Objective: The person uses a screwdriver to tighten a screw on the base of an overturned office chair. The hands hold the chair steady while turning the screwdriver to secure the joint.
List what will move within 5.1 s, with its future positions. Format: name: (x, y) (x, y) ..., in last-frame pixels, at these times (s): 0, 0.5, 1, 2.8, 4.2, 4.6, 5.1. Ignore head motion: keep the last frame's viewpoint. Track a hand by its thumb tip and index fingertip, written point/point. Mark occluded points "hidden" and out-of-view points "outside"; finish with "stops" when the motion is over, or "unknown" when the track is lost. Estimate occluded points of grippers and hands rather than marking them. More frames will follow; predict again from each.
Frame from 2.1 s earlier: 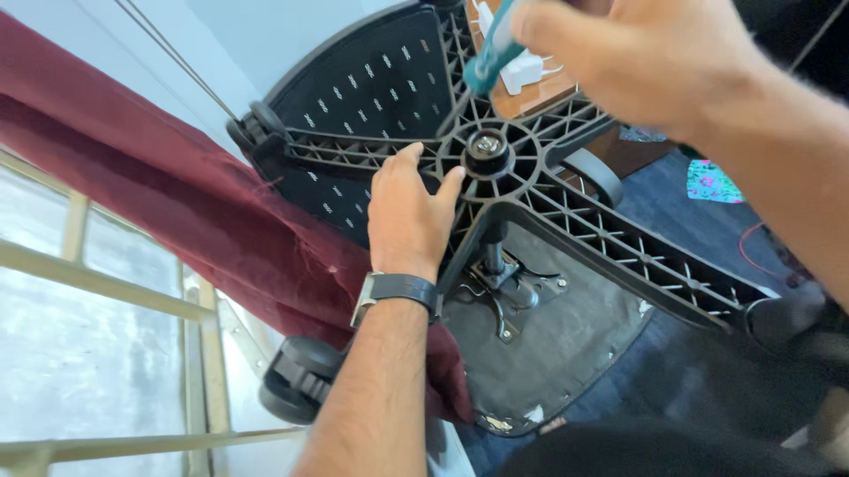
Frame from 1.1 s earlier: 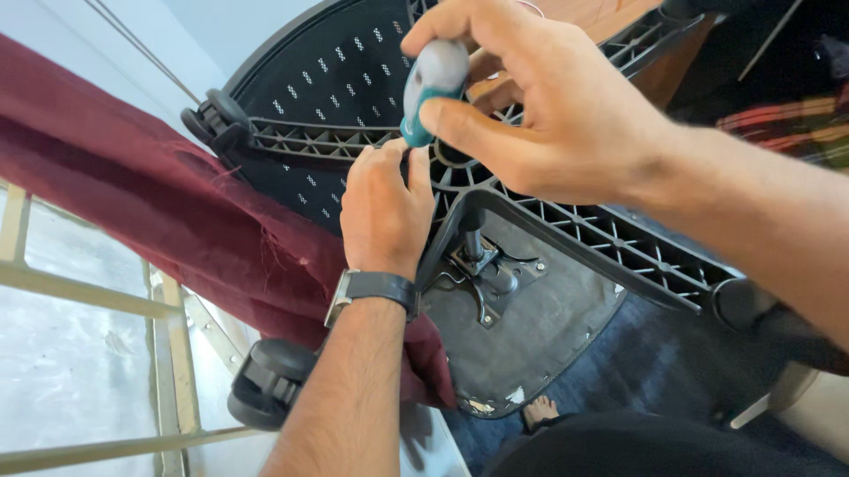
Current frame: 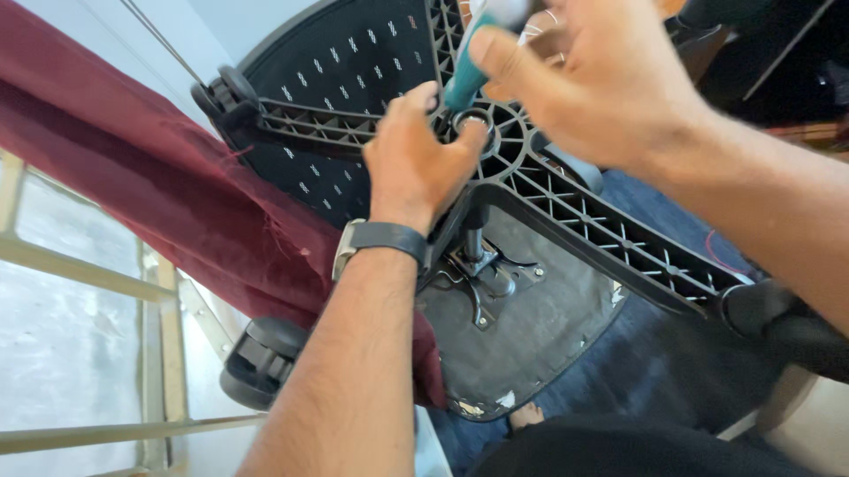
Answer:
teal and grey screwdriver: (467, 80) (456, 77) (453, 78) (485, 46) (490, 93) (497, 81) (487, 71)
left hand: (474, 126)/(432, 89) (457, 128)/(448, 120) (477, 125)/(449, 70) (495, 130)/(424, 79) (492, 133)/(466, 116) (492, 133)/(464, 109) (486, 123)/(467, 101)
right hand: (480, 47)/(479, 26) (436, 103)/(463, 43) (436, 102)/(433, 52) outside (500, 81)/(503, 40) (490, 79)/(507, 36) (483, 97)/(481, 40)

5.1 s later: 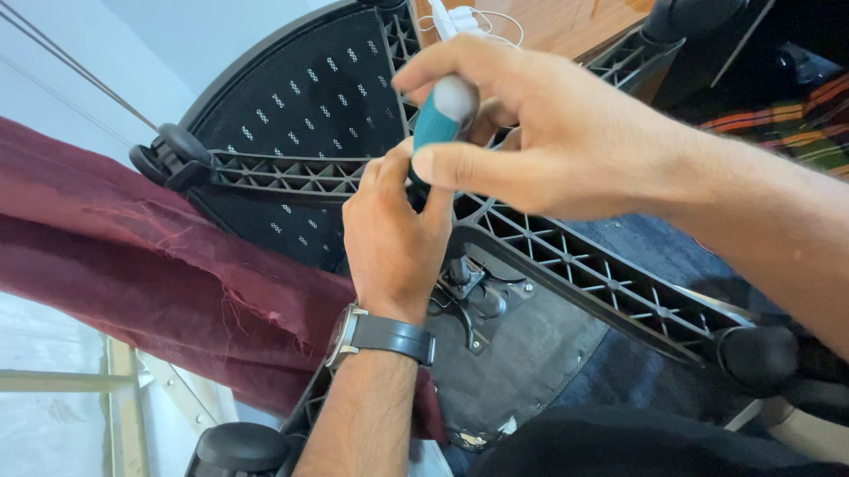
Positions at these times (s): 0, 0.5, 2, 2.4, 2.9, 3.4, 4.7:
teal and grey screwdriver: (435, 130) (419, 145) (434, 147) (428, 140) (420, 134) (440, 128) (433, 127)
right hand: (434, 161)/(425, 94) (429, 166)/(408, 97) (439, 148)/(413, 94) (436, 158)/(416, 94) (405, 170)/(403, 99) (433, 160)/(424, 93) (432, 147)/(410, 80)

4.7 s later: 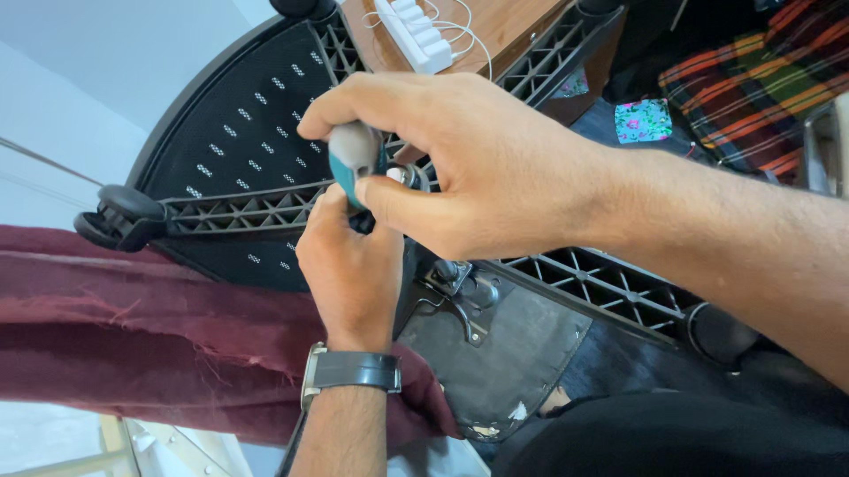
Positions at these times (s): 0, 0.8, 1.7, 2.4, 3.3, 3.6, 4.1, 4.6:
teal and grey screwdriver: (356, 164) (351, 177) (352, 176) (349, 177) (340, 176) (347, 189) (347, 174) (357, 156)
left hand: (388, 192)/(369, 179) (392, 188)/(371, 187) (393, 187)/(375, 194) (392, 185)/(368, 180) (390, 188)/(368, 195) (393, 187)/(371, 185) (393, 187)/(370, 199) (393, 190)/(370, 199)
right hand: (360, 185)/(319, 120) (358, 207)/(314, 136) (359, 211)/(300, 129) (366, 205)/(322, 138) (340, 219)/(307, 142) (339, 227)/(308, 146) (342, 214)/(315, 138) (339, 202)/(331, 122)

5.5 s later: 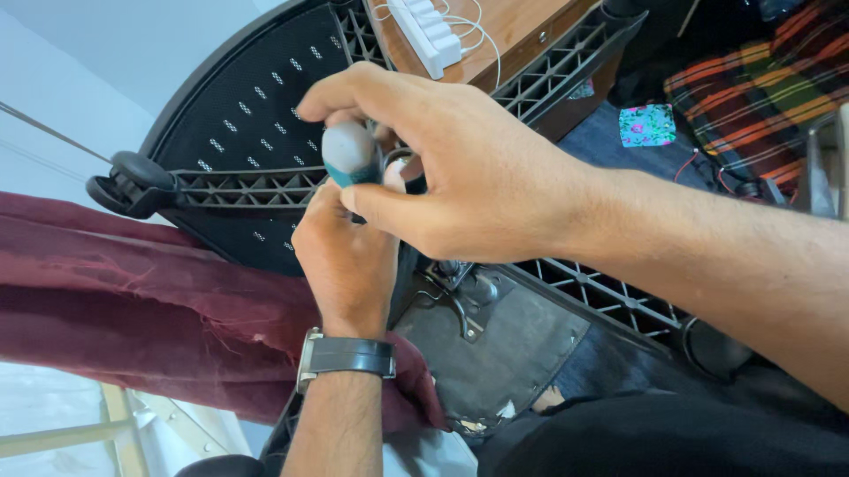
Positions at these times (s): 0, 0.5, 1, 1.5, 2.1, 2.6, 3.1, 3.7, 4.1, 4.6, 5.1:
teal and grey screwdriver: (352, 159) (353, 155) (353, 157) (368, 164) (369, 153) (359, 162) (331, 178) (359, 158) (346, 166) (355, 155) (358, 155)
left hand: (396, 180)/(376, 182) (395, 180)/(374, 175) (400, 179)/(379, 177) (399, 181)/(377, 183) (399, 186)/(376, 178) (395, 181)/(375, 181) (394, 171)/(372, 199) (396, 188)/(379, 179) (394, 191)/(374, 174) (400, 190)/(376, 175) (398, 187)/(378, 181)
right hand: (361, 199)/(324, 124) (349, 197)/(341, 117) (354, 196)/(329, 119) (351, 193)/(357, 124) (355, 184)/(359, 122) (334, 200)/(343, 119) (326, 211)/(310, 133) (350, 196)/(323, 128) (336, 196)/(304, 132) (342, 190)/(324, 134) (345, 191)/(322, 131)

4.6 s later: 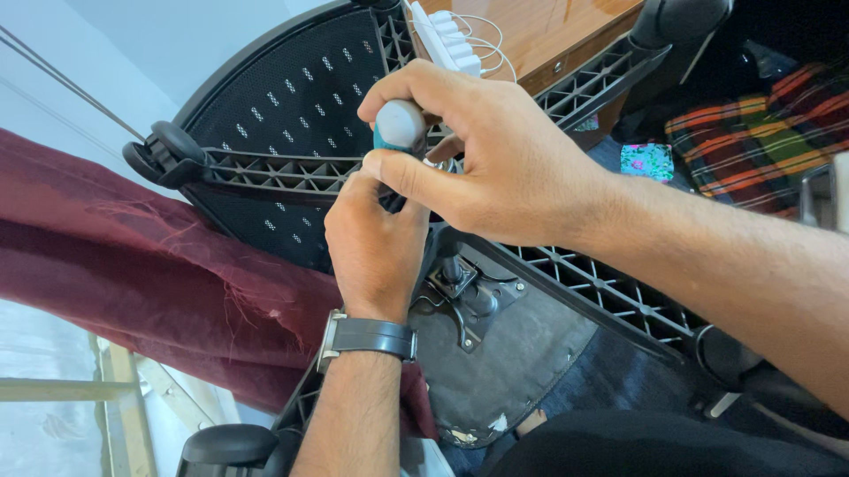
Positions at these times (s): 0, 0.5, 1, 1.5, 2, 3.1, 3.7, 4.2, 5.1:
teal and grey screwdriver: (398, 135) (402, 135) (410, 128) (400, 126) (377, 154) (413, 129) (393, 173) (402, 162) (431, 164)
left hand: (424, 181)/(402, 165) (423, 178)/(403, 171) (426, 175)/(401, 167) (423, 170)/(394, 161) (417, 173)/(401, 167) (444, 173)/(418, 162) (439, 185)/(413, 164) (433, 176)/(404, 161) (454, 186)/(410, 147)
right hand: (382, 167)/(371, 112) (385, 168)/(371, 108) (385, 163)/(395, 106) (382, 157)/(375, 98) (355, 188)/(364, 113) (384, 153)/(385, 105) (374, 208)/(366, 166) (383, 182)/(389, 146) (422, 118)/(432, 127)

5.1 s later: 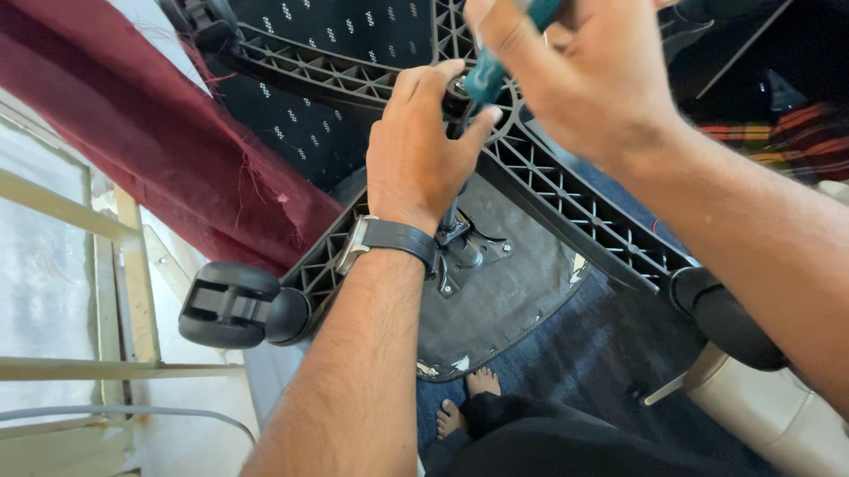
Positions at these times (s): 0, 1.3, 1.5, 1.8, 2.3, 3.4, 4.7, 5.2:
teal and grey screwdriver: (488, 72) (471, 68) (473, 64) (457, 61) (553, 4) (545, 19) (564, 15) (558, 48)
left hand: (489, 120)/(459, 66) (461, 124)/(454, 73) (460, 120)/(456, 72) (471, 113)/(449, 65) (488, 116)/(450, 77) (515, 113)/(488, 58) (531, 112)/(509, 94) (520, 115)/(505, 87)
right hand: (497, 16)/(502, 32) (425, 105)/(434, 82) (426, 107)/(439, 92) (434, 105)/(428, 51) outside (508, 34)/outside outside (531, 19)/outside

